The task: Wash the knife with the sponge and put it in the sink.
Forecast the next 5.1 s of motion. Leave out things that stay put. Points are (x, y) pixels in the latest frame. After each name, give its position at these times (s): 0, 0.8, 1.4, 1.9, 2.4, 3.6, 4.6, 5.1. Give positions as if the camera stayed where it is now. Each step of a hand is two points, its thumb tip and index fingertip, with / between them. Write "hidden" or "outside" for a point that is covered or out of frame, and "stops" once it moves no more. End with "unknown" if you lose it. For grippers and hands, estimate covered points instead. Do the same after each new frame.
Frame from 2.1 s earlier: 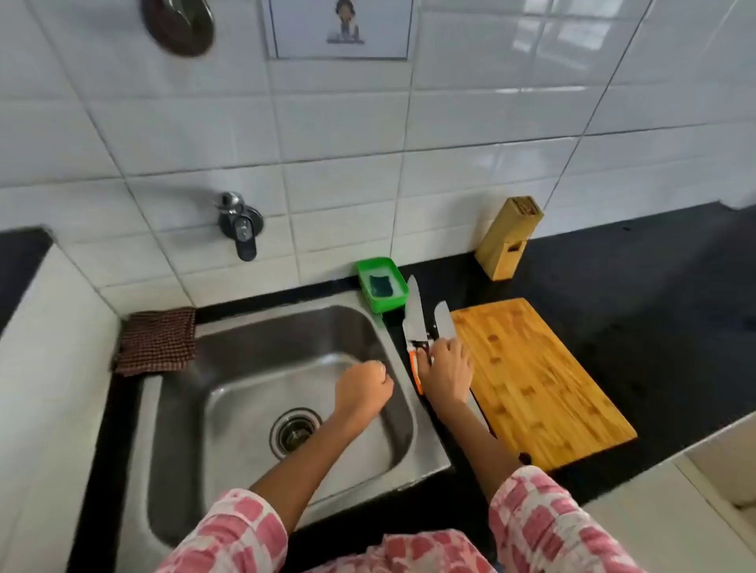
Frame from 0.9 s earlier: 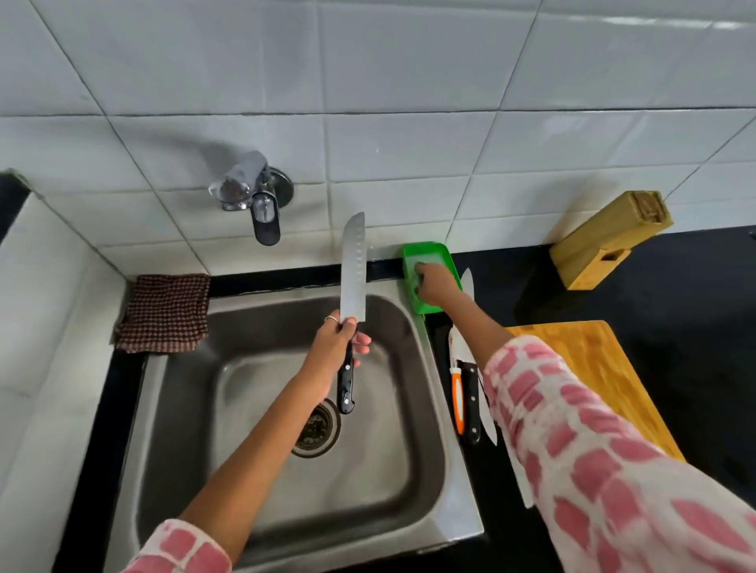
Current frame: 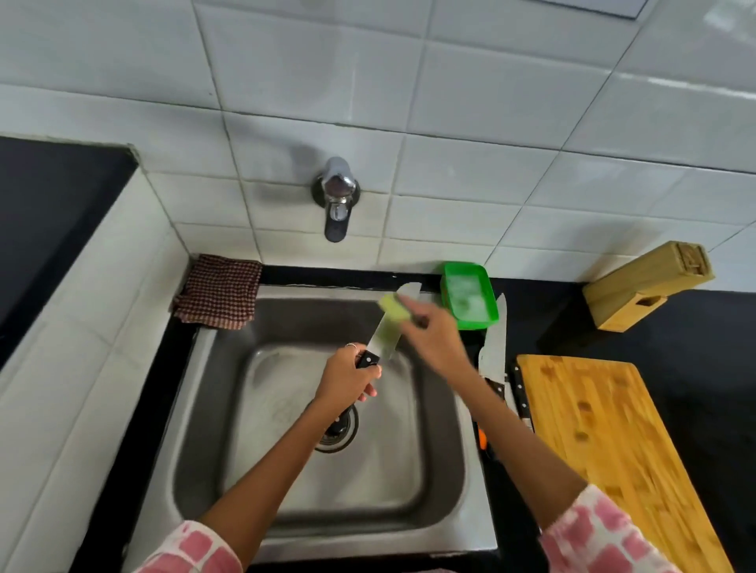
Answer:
black-handled santoku knife: (374, 350) (345, 373) (327, 395) (315, 395) (314, 377) (374, 416) (373, 444) (373, 444)
black-handled chef's knife: (494, 366) (494, 366) (494, 366) (494, 366) (494, 366) (494, 366) (478, 376) (365, 383)
yellow and green sponge: (396, 308) (383, 293) (342, 353) (342, 332) (302, 398) (404, 414) (518, 372) (344, 390)
left hand: (376, 369)/(375, 361) (343, 392)/(349, 382) (329, 389)/(336, 390) (318, 394)/(334, 378) (301, 368)/(339, 369) (382, 428)/(385, 414) (476, 403)/(466, 399) (333, 429)/(333, 408)
right hand: (401, 320)/(396, 295) (395, 299)/(394, 281) (355, 372)/(346, 344) (359, 340)/(352, 329) (323, 418)/(309, 387) (421, 428)/(409, 406) (529, 383)/(529, 360) (356, 411)/(343, 380)

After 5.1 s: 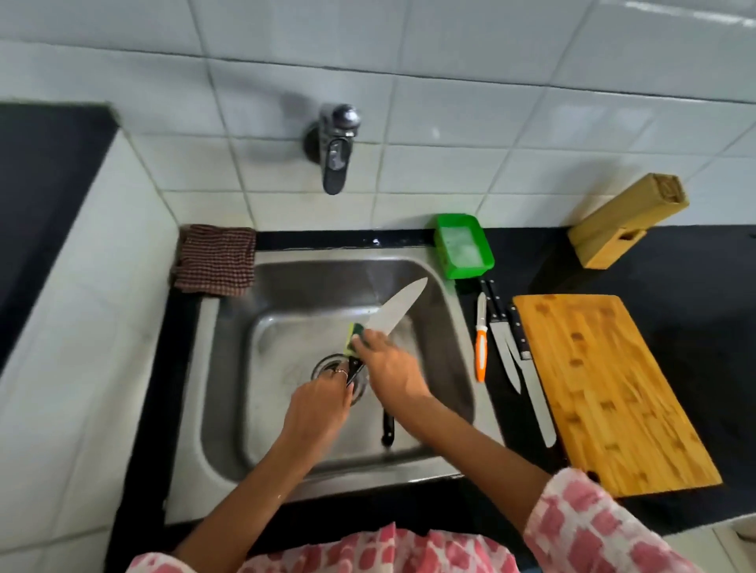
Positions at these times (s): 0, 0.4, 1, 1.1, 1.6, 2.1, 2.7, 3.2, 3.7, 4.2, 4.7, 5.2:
black-handled chef's knife: (376, 331) (358, 354) (357, 351) (355, 351) (346, 359) (347, 349) (348, 349) (339, 351) (358, 367) (387, 377) stops
orange-handled paring knife: (481, 338) (481, 338) (481, 338) (481, 338) (481, 338) (481, 338) (481, 338) (481, 338) (481, 338) (481, 338) (476, 341) (393, 362)
yellow and green sponge: (357, 338) (358, 324) (371, 300) (370, 294) (392, 269) (334, 364) (346, 386) (345, 370) (380, 405) (430, 357) (524, 326) (405, 335)
left hand: (351, 375)/(347, 358) (332, 393)/(323, 371) (345, 377)/(357, 362) (344, 373)/(353, 365) (331, 392)/(348, 386) (328, 361)/(355, 361) (362, 362)/(377, 359) (347, 356)/(363, 358) (359, 374)/(371, 375) (407, 365)/(412, 370) (475, 355)/(462, 355) (390, 371)/(392, 388)
right hand: (370, 357)/(355, 331) (373, 350)/(357, 324) (388, 316)/(378, 292) (390, 313)/(379, 287) (411, 284)/(400, 261) (345, 389)/(332, 362) (351, 389)/(347, 393) (358, 365)/(358, 376) (397, 394)/(393, 394) (434, 354)/(429, 349) (526, 323)/(521, 316) (411, 346)/(402, 352)

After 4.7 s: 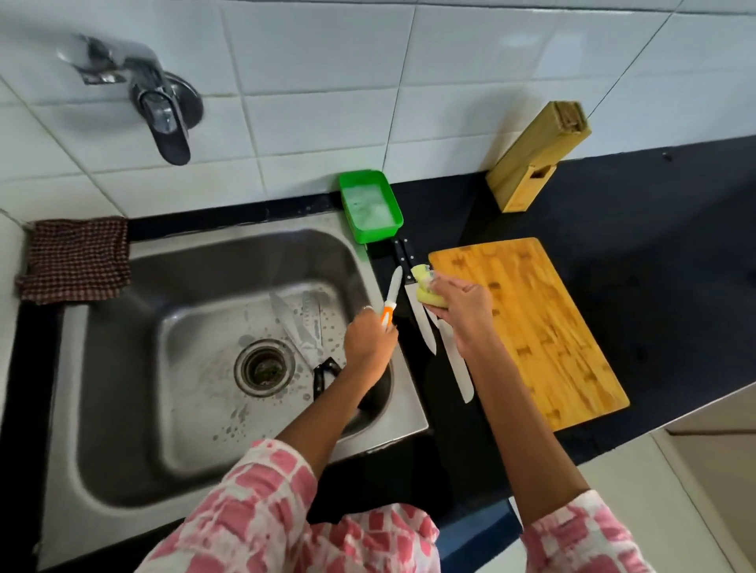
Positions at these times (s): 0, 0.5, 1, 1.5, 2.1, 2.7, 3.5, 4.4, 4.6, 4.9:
orange-handled paring knife: (389, 307) (297, 344) (272, 348) (261, 343) (233, 316) (220, 304) (252, 317) (314, 355) stops
black-handled utility knife: (413, 294) (413, 294) (413, 294) (413, 294) (413, 294) (413, 294) (413, 294) (413, 286) (412, 288) (388, 309)
yellow and green sponge: (428, 286) (303, 314) (302, 285) (253, 320) (229, 352) (221, 335) (264, 364) (415, 316) (423, 316) (415, 317)
left hand: (388, 322)/(377, 324) (294, 355)/(295, 373) (270, 362)/(269, 365) (247, 342)/(268, 358) (234, 326)/(251, 325) (227, 317)/(235, 311) (256, 318)/(264, 316) (403, 258)/(410, 256) (400, 269)/(407, 261) (363, 302)/(366, 291)
right hand: (428, 283)/(425, 276) (310, 326)/(302, 333) (311, 291)/(306, 287) (267, 317)/(259, 305) (239, 353)/(236, 341) (235, 333)/(222, 340) (278, 358)/(268, 353) (418, 308)/(414, 297) stops

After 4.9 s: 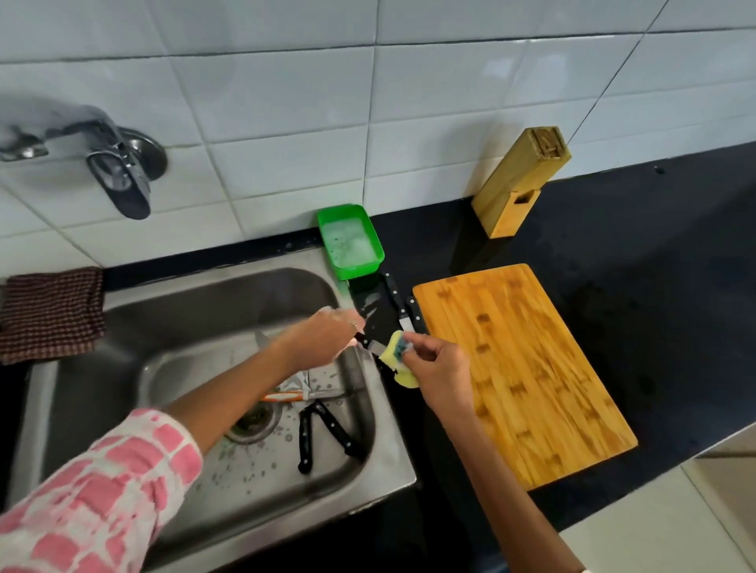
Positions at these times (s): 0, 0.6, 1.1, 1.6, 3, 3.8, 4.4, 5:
black-handled utility knife: (376, 347) (230, 394) (218, 396) (213, 395) (200, 382) (284, 376) (270, 447) (270, 447)
black-handled slim knife: (404, 319) (404, 319) (404, 319) (404, 319) (404, 319) (404, 319) (406, 322) (305, 370)
yellow and green sponge: (402, 358) (253, 378) (238, 346) (223, 368) (198, 427) (322, 402) (395, 359) (311, 360)
left hand: (350, 340)/(353, 329) (208, 413)/(202, 413) (203, 413)/(227, 417) (222, 408)/(241, 398) (204, 390)/(216, 384) (295, 380)/(297, 377) (402, 299)/(395, 300) (307, 374)/(301, 364)
right hand: (407, 350)/(404, 334) (258, 382)/(248, 371) (251, 351)/(249, 349) (235, 360)/(222, 360) (215, 420)/(203, 439) (326, 396)/(318, 375) (399, 350)/(393, 335) (322, 368)/(316, 357)

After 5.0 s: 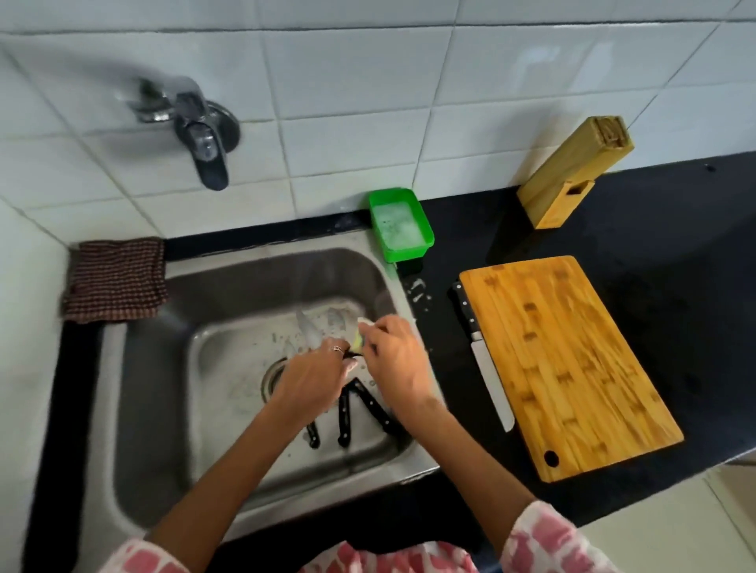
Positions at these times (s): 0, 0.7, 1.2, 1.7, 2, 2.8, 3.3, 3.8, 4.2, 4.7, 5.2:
black-handled slim knife: (353, 350) (272, 380) (268, 363) (277, 352) (242, 339) (321, 351) (363, 365) (354, 382) stops
black-handled bread knife: (482, 352) (482, 352) (482, 352) (482, 352) (482, 352) (482, 352) (482, 352) (478, 338) (451, 366) (325, 379) (291, 363)
yellow and green sponge: (359, 340) (298, 340) (270, 364) (274, 404) (250, 344) (334, 389) (401, 379) (454, 363) (466, 344) (311, 382) (349, 306)
left hand: (354, 354)/(346, 344) (277, 384)/(290, 387) (277, 360)/(302, 351) (282, 349)/(295, 334) (252, 336)/(264, 330) (318, 349)/(329, 351) (366, 360)/(358, 353) (461, 312)/(471, 306) (406, 347)/(418, 337) (299, 394)/(287, 385) (264, 397)/(269, 376)
right hand: (369, 349)/(363, 338) (315, 347)/(308, 349) (287, 364)/(279, 371) (287, 400)/(275, 377) (266, 335)/(254, 322) (343, 383)/(334, 371) (406, 371)/(399, 355) (457, 356)/(451, 341) (475, 338)/(474, 319) (320, 391)/(310, 373) (358, 307)/(352, 288)

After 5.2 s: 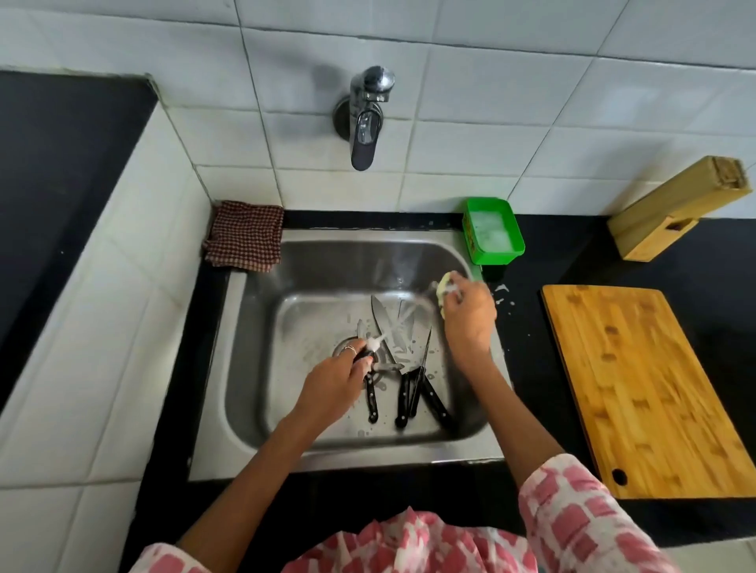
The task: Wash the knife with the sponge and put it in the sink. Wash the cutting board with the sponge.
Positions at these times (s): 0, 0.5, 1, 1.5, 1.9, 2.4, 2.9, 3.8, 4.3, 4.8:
black-handled bread knife: (396, 327) (369, 314) (363, 314) (371, 302) (381, 317) (370, 322) (384, 353) (399, 383) stops
yellow and green sponge: (446, 291) (369, 295) (354, 350) (367, 340) (371, 335) (410, 380) (443, 376) (689, 356) (683, 344) (541, 240)
wooden cutting board: (645, 384) (645, 384) (645, 384) (645, 384) (645, 384) (645, 384) (645, 384) (642, 396) (640, 398) (498, 329)
left hand: (365, 352)/(367, 337) (359, 331)/(374, 334) (345, 321)/(385, 320) (370, 318)/(389, 314) (380, 329)/(395, 329) (366, 313)/(377, 319) (394, 359)/(391, 360) (585, 351)/(555, 341) (573, 328)/(545, 339) (330, 253)/(394, 274)
right hand: (456, 293)/(452, 276) (380, 292)/(372, 285) (364, 350)/(360, 328) (380, 332)/(369, 326) (381, 326)/(376, 313) (419, 377)/(408, 381) (447, 374)/(435, 353) (687, 345)/(693, 362) (691, 328)/(683, 334) (537, 230)/(534, 234)

